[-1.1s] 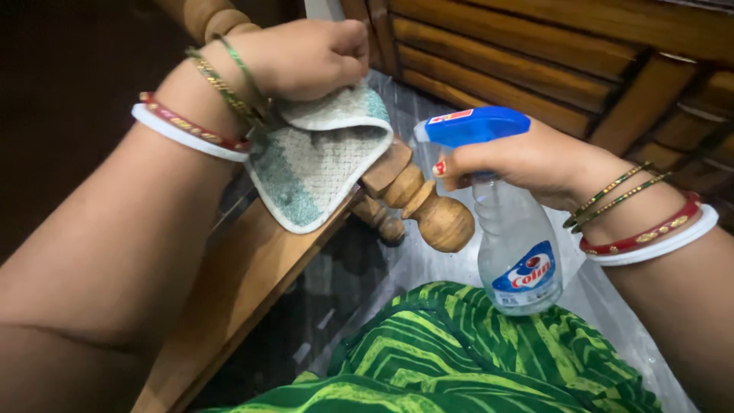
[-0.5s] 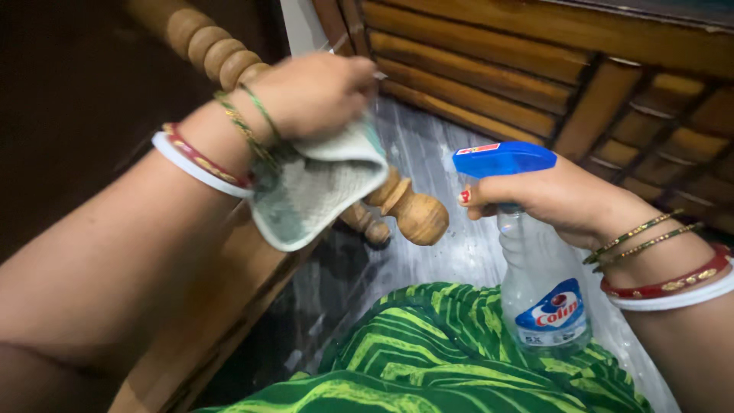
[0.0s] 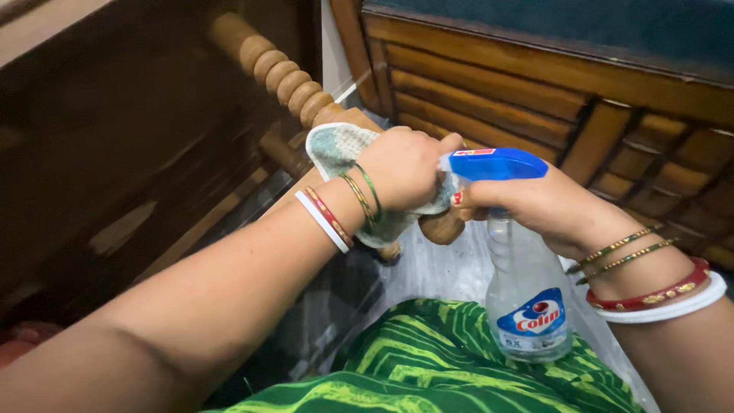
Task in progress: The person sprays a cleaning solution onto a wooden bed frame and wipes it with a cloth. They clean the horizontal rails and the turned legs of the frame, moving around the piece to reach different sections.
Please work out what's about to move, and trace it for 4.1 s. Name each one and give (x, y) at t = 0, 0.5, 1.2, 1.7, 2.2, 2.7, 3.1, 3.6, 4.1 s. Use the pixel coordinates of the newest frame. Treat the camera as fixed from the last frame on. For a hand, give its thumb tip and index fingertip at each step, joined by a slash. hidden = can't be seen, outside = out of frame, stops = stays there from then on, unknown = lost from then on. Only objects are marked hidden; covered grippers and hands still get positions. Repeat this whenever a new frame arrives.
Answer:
clear spray bottle with blue trigger head: (518, 264) (509, 262) (487, 186) (594, 49) outside (491, 22) (476, 21) (482, 31) (436, 93)
white and teal cleaning cloth: (353, 166) (343, 122) (329, 210) (357, 172) (369, 128) (385, 91) (400, 91) (353, 98) (345, 115)
left hand: (442, 177)/(447, 155) (331, 61)/(335, 49) (349, 134)/(339, 131) (348, 89)/(336, 90) (326, 58)/(322, 49) (346, 39)/(346, 25) (365, 33)/(360, 18) (374, 35)/(369, 22) (402, 46)/(394, 36)
right hand: (462, 198)/(455, 188) (452, 193)/(443, 185) (428, 137)/(411, 119) (499, 23)/(493, 30) outside (422, 7)/(417, 11) (409, 13)/(404, 19) (417, 37)/(413, 38) (377, 78)/(371, 82)

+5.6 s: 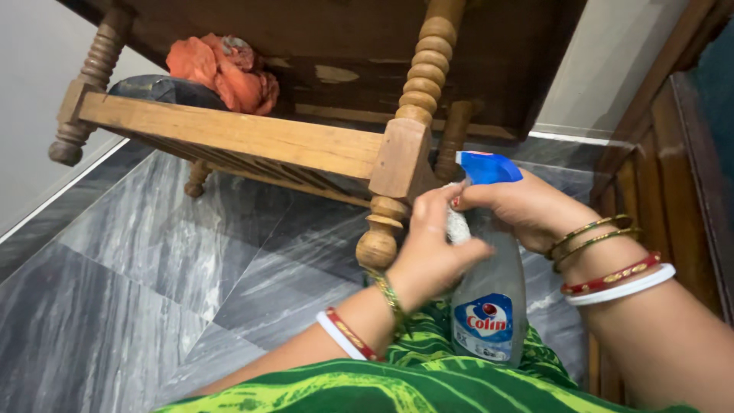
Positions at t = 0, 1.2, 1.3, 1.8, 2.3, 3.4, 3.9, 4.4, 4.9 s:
clear spray bottle with blue trigger head: (490, 266) (420, 301) (424, 306) (422, 311) (426, 306) (426, 301) (428, 280) (342, 253) (310, 230)
white and teal cleaning cloth: (456, 221) (474, 225) (465, 229) (456, 237) (467, 230) (468, 233) (449, 204) (426, 242) (403, 203)
left hand: (489, 247)/(455, 187) (451, 240)/(424, 231) (454, 249)/(425, 233) (442, 258)/(424, 246) (458, 252)/(442, 244) (447, 242)/(427, 238) (455, 225)/(437, 207) (352, 184)/(371, 164) (351, 166)/(334, 146)
right hand: (459, 199)/(456, 191) (494, 200)/(492, 200) (477, 203)/(477, 203) (474, 203)/(476, 202) (487, 196)/(485, 195) (490, 203)/(488, 203) (460, 194)/(453, 177) (434, 225)/(441, 197) (397, 209)/(403, 188)

